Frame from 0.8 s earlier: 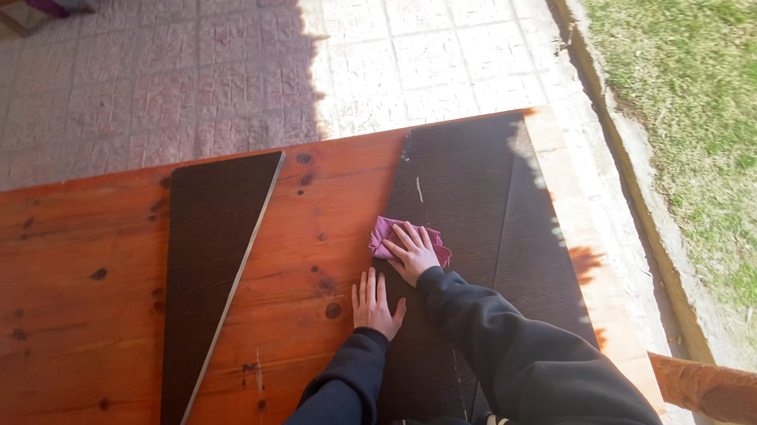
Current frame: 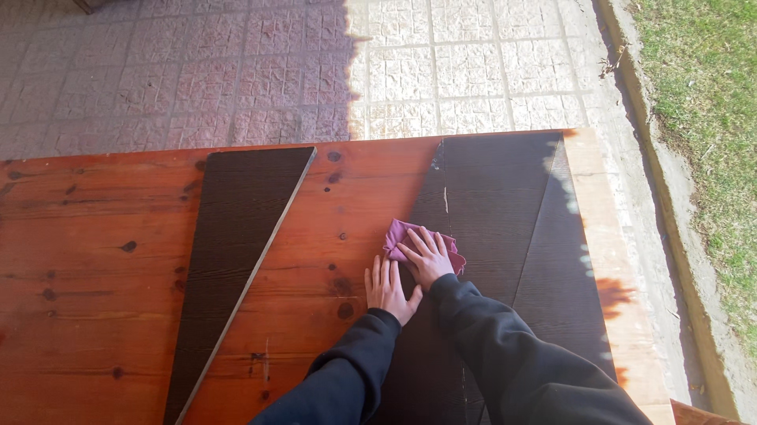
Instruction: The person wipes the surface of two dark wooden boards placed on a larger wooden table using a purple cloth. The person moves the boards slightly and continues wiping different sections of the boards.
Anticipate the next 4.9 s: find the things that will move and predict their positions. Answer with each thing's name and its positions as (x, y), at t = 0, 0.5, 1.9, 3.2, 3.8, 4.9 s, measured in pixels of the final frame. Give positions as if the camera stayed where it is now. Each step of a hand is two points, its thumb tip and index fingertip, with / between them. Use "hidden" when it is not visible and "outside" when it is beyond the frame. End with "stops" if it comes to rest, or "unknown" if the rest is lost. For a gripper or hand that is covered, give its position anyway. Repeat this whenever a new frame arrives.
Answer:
purple cloth: (422, 247) (435, 229) (430, 208) (446, 165) (444, 175) (434, 208)
left hand: (418, 290)/(397, 260) (418, 280)/(409, 255) (418, 273)/(407, 240) (432, 246)/(416, 222) (431, 248)/(416, 221) (429, 256)/(416, 235)
right hand: (405, 264)/(396, 245) (415, 243)/(410, 225) (408, 219)/(406, 206) (422, 176)/(426, 156) (421, 183)/(423, 170) (413, 217)/(412, 199)

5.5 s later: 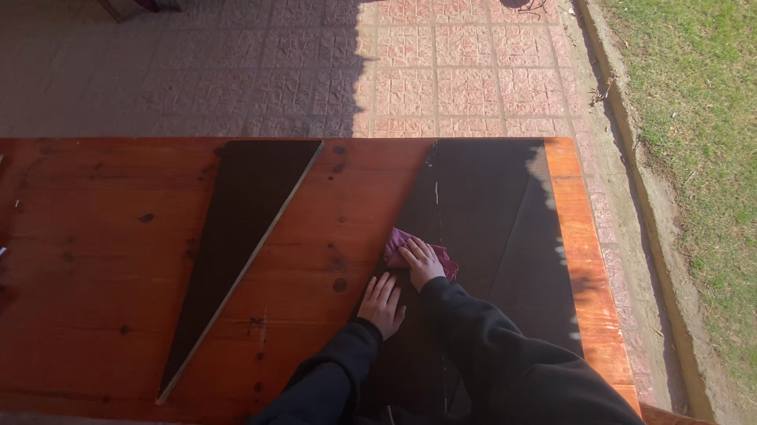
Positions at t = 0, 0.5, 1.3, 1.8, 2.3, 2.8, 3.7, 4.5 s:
purple cloth: (419, 254) (426, 284) (532, 347) (656, 384) (621, 366) (617, 369) (621, 360) (626, 365)
left hand: (404, 306)/(401, 287) (390, 345)/(387, 316) (447, 366)/(459, 338) (555, 390)/(570, 362) (599, 386)/(599, 349) (594, 385)/(599, 352) (588, 390)/(590, 357) (584, 397)/(581, 363)
right hand: (411, 265)/(398, 247) (425, 292)/(413, 277) (526, 363)/(531, 343) (644, 392)/(656, 378) (603, 376)/(620, 351) (589, 368)/(599, 349) (609, 365)/(620, 350) (602, 379)/(619, 359)

